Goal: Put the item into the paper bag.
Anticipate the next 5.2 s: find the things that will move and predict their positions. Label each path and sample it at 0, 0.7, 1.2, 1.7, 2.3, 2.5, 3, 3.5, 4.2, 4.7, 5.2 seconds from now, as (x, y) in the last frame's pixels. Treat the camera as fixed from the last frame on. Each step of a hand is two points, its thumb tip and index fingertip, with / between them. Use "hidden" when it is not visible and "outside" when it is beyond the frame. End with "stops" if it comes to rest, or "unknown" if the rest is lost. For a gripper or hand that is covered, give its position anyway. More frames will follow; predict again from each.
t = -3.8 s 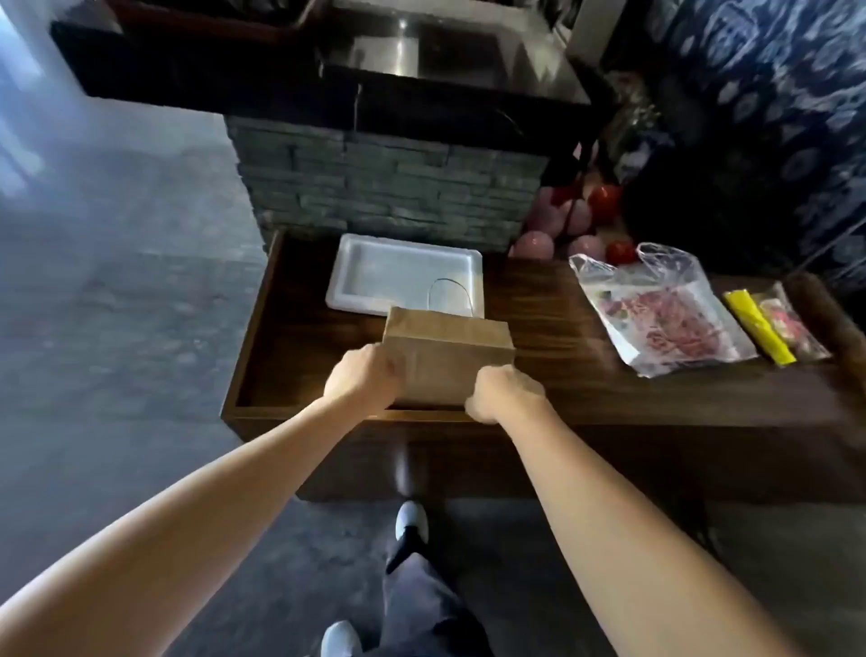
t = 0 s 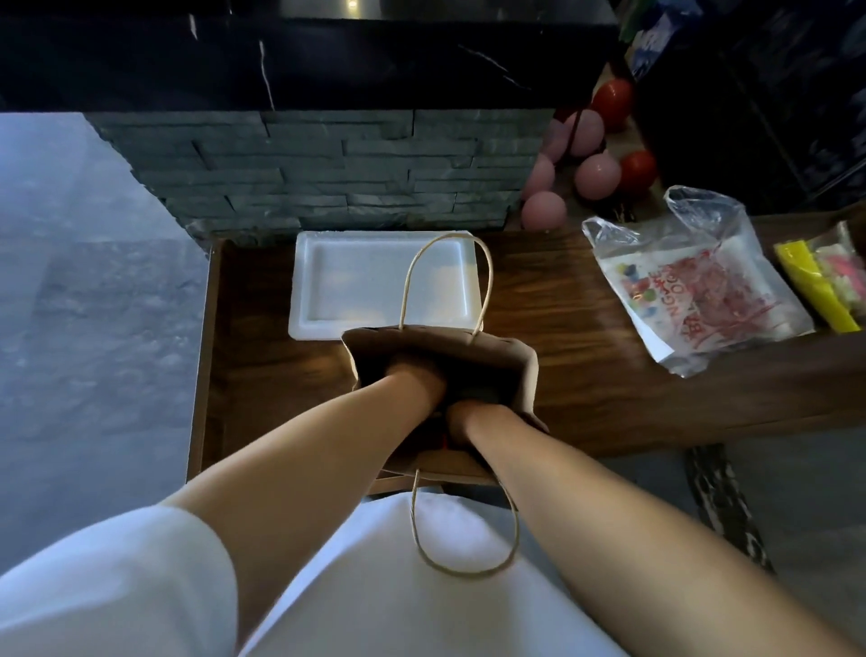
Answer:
brown paper bag: (441, 406) (427, 414) (420, 400) (411, 394) (406, 393) (407, 404) (423, 391) (415, 406) (426, 415) stops
red carton with white end: hidden hidden (422, 389) (406, 378) (392, 384) (382, 391) (373, 397) stops
red carton with golden end: hidden (416, 428) (416, 428) (416, 428) (416, 428) (416, 428) (416, 428) (416, 428) (375, 442) (373, 435) (390, 430)
dark can with round gold lid: hidden (467, 397) (449, 391) (443, 386) (436, 381) (436, 383) (441, 380) (433, 378) hidden hidden hidden
left hand: (433, 376)/(423, 375) (455, 383)/(449, 385) (422, 397)/(423, 383) (393, 395)/(409, 366) (364, 391)/(378, 357) (360, 400)/(365, 392) (363, 370)/(381, 370) (340, 472)/(333, 465) (347, 466)/(329, 475) (340, 470)/(331, 470) (344, 473)/(335, 469)
right hand: (447, 429)/(453, 418) (449, 431)/(452, 419) (433, 406)/(434, 386) (412, 391)/(406, 362) (445, 409)/(437, 381) (442, 415)/(436, 386) (428, 424)/(434, 420) (398, 398)/(398, 411) (408, 443)/(409, 414) (395, 433)/(378, 403) (428, 423)/(422, 409)

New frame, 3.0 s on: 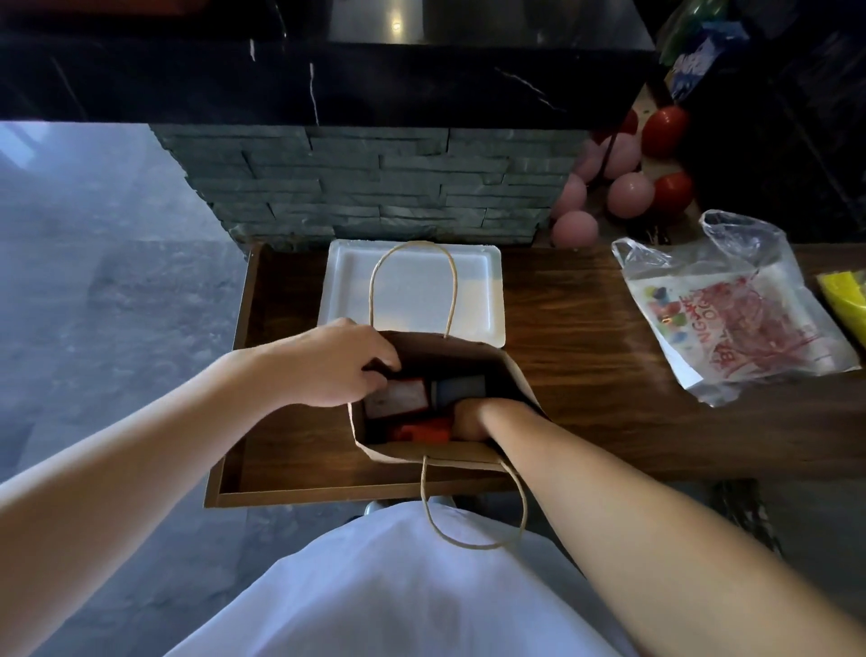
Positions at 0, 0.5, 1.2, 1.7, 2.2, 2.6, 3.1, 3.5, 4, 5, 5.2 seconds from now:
brown paper bag: (441, 400) (432, 414) (443, 423) (436, 415) (441, 418) (457, 407) (459, 411) (456, 404) (457, 412) (458, 392) (458, 392)
red carton with golden end: (421, 431) (421, 431) (395, 445) (395, 438) (411, 435) stops
dark can with round gold lid: (460, 390) (453, 388) hidden hidden hidden hidden hidden (476, 417) (462, 414) (485, 417) (485, 417)
left hand: (385, 374)/(402, 376) (357, 472)/(350, 464) (364, 465)/(346, 473) (356, 470)/(348, 469) (360, 472)/(352, 468) (371, 475)/(365, 469) (375, 470)/(368, 465) (369, 468)/(370, 462) (372, 469)/(371, 465) (369, 467)/(372, 449) (372, 449)/(382, 403)
right hand: (444, 433)/(451, 430) (416, 405)/(416, 418) (424, 451)/(427, 422) (411, 439)/(397, 408) (444, 432)/(439, 418) (458, 425)/(446, 403) (442, 422)/(452, 390) (447, 386)/(459, 380) (465, 393)/(474, 385) (496, 392)/(491, 403) (609, 386)/(591, 378)

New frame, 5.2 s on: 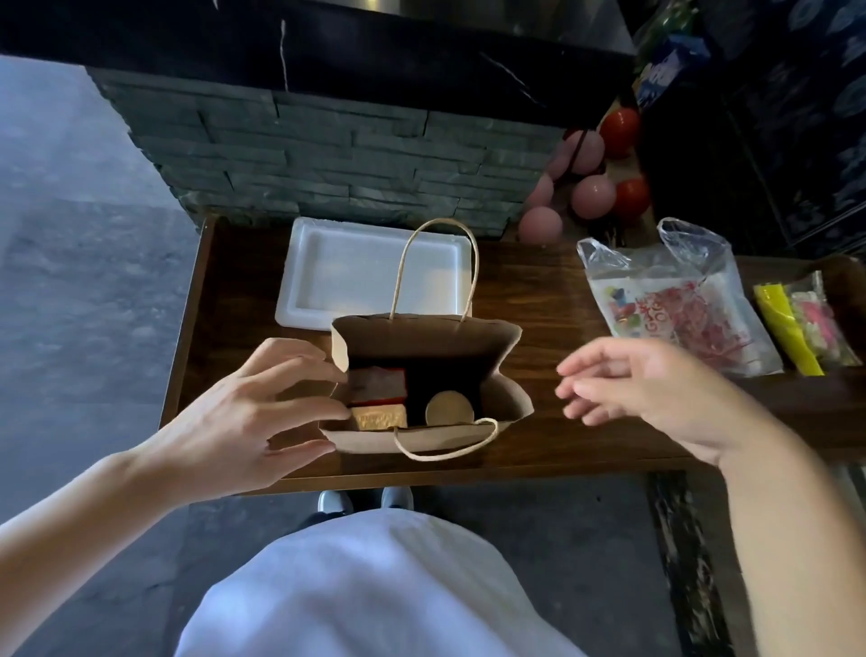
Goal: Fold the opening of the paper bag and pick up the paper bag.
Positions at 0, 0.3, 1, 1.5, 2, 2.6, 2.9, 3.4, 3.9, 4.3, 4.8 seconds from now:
brown paper bag: (425, 385) (424, 384) (410, 402) (417, 393) (417, 402) (423, 412) (422, 412) (421, 409) (422, 416) (421, 412) (218, 479)
left hand: (335, 444)/(347, 395) (321, 461)/(301, 365) (363, 459)/(363, 456) (352, 416)/(359, 394) (343, 376)/(321, 367) (402, 420)/(403, 412) (355, 419)/(357, 412) (377, 416)/(383, 408) (354, 427)/(369, 404) (362, 426)/(375, 411) (123, 517)/(132, 496)
right hand: (575, 385)/(559, 377) (534, 471)/(530, 422) (454, 459)/(453, 434) (476, 403)/(468, 385) (473, 376)/(497, 366) (425, 417)/(420, 413) (490, 421)/(485, 413) (453, 417)/(450, 408) (469, 432)/(466, 410) (471, 419)/(467, 408) (298, 448)/(289, 442)

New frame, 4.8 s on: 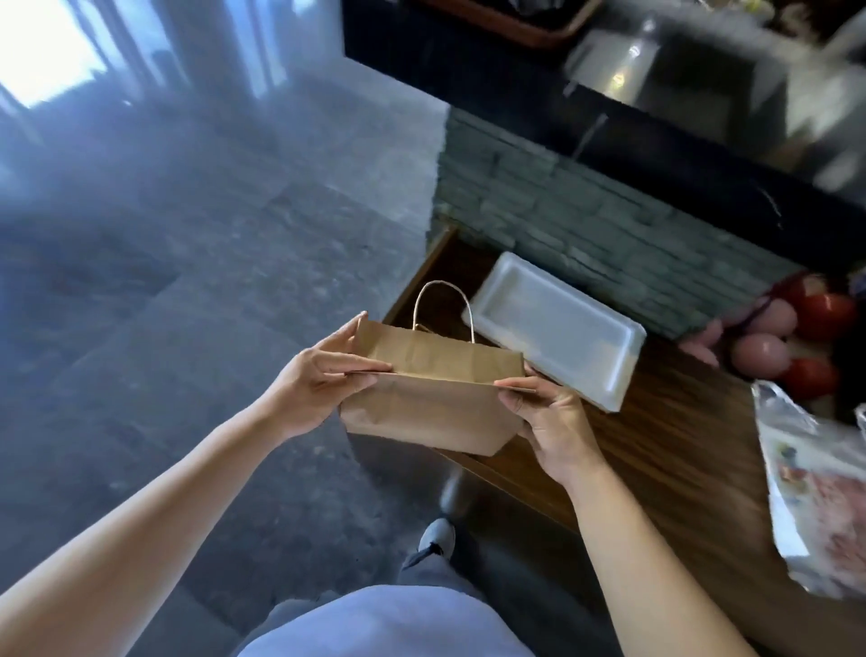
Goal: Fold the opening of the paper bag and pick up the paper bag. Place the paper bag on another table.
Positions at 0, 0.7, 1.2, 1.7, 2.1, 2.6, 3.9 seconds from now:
brown paper bag: (434, 387) outside hidden hidden hidden hidden hidden
left hand: (376, 375)/(392, 364) outside unknown
right hand: (499, 397)/(495, 389) outside unknown

